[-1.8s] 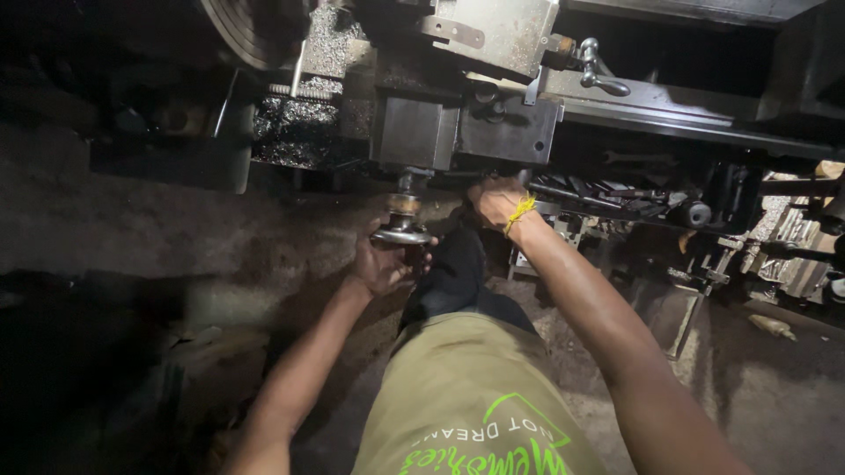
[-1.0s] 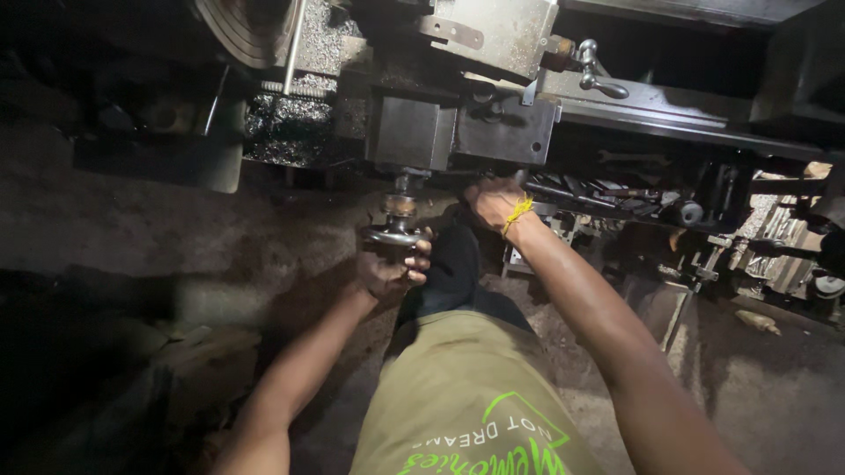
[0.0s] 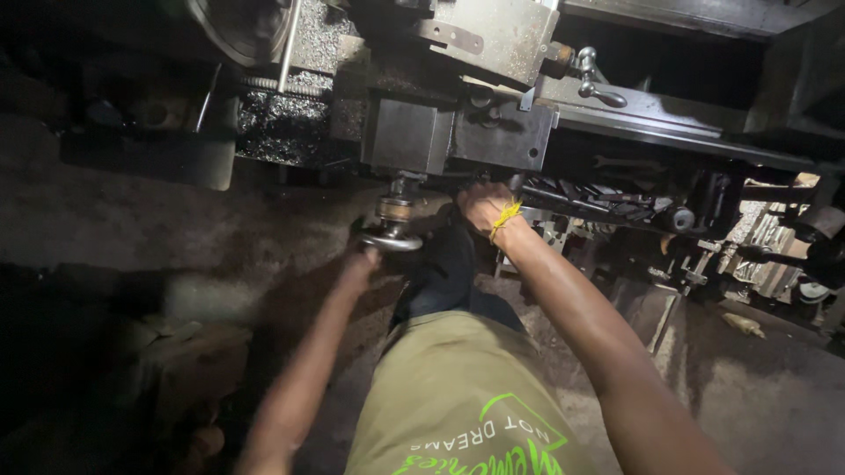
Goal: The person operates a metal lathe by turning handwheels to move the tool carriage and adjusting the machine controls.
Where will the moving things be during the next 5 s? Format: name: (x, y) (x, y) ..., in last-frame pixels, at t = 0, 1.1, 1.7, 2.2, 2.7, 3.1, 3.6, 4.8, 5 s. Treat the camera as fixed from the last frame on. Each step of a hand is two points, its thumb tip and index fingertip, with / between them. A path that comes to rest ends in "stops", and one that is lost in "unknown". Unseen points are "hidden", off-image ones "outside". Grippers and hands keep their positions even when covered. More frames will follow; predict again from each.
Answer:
left hand: (388, 243)/(386, 231) (426, 254)/(426, 243) (434, 241)/(428, 246) (418, 229)/(406, 229) (391, 237)/(372, 220) (375, 247)/(372, 224) (392, 244)/(357, 223) (416, 233)/(409, 239) (402, 234)/(393, 234)

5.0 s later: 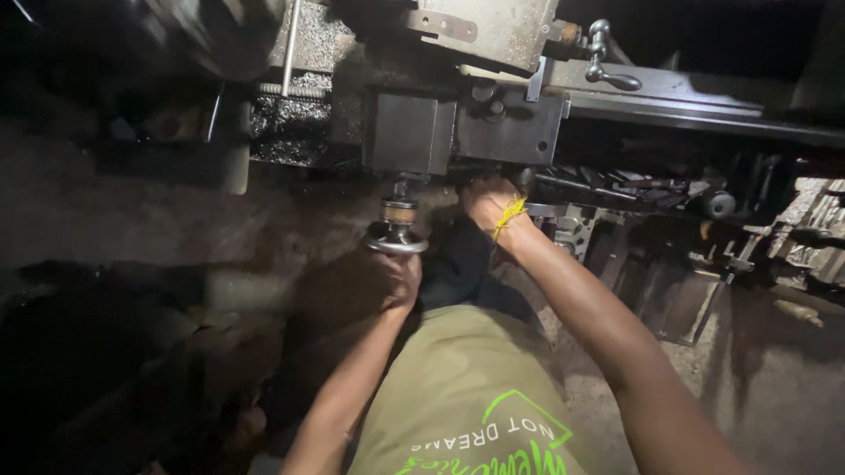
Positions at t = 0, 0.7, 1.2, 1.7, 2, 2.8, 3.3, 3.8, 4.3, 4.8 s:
left hand: (413, 231)/(404, 231) (378, 262)/(377, 236) (414, 256)/(393, 238) (424, 242)/(397, 241) (399, 259)/(377, 242) (413, 237)/(406, 229) (416, 254)/(411, 250) (377, 240)/(375, 224) (387, 228)/(388, 210) (402, 265)/(427, 223)
right hand: (472, 201)/(472, 196) (467, 204)/(465, 204) (463, 204)/(460, 200) (463, 211)/(462, 208) (465, 209)/(465, 207) (459, 201)/(460, 198) (459, 200)/(457, 194) (464, 208)/(464, 204) (481, 208)/(484, 209) (482, 213)/(486, 214)

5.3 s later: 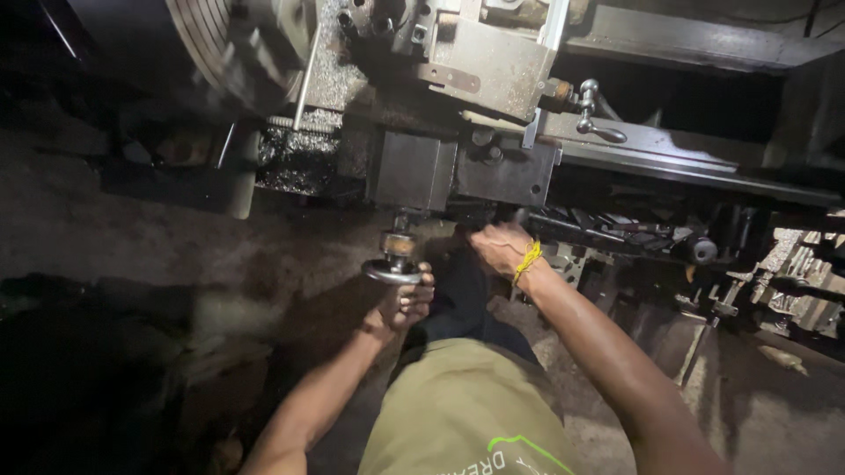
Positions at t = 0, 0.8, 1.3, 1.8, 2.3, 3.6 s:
left hand: (418, 270)/(424, 266) (388, 274)/(401, 267) (383, 268)/(416, 278) (371, 263)/(415, 273) (359, 261)/(411, 277) (390, 270)/(396, 281)

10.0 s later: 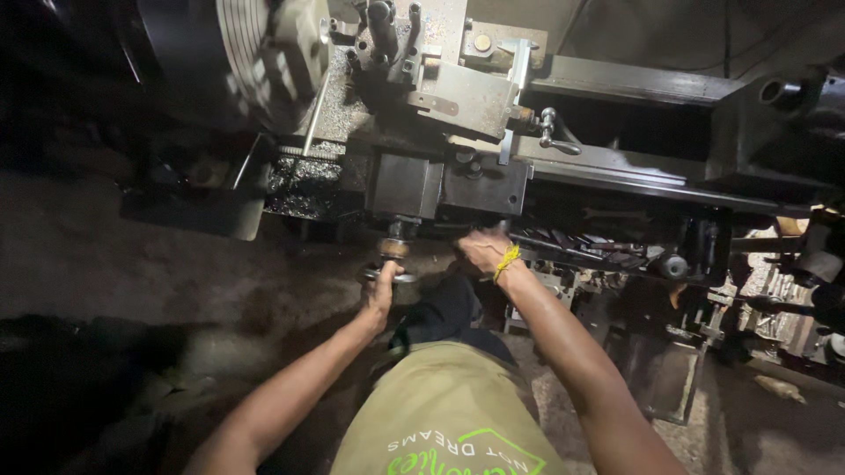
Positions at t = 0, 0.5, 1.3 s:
left hand: (395, 265)/(399, 270) (391, 263)/(405, 272) (367, 270)/(387, 280)

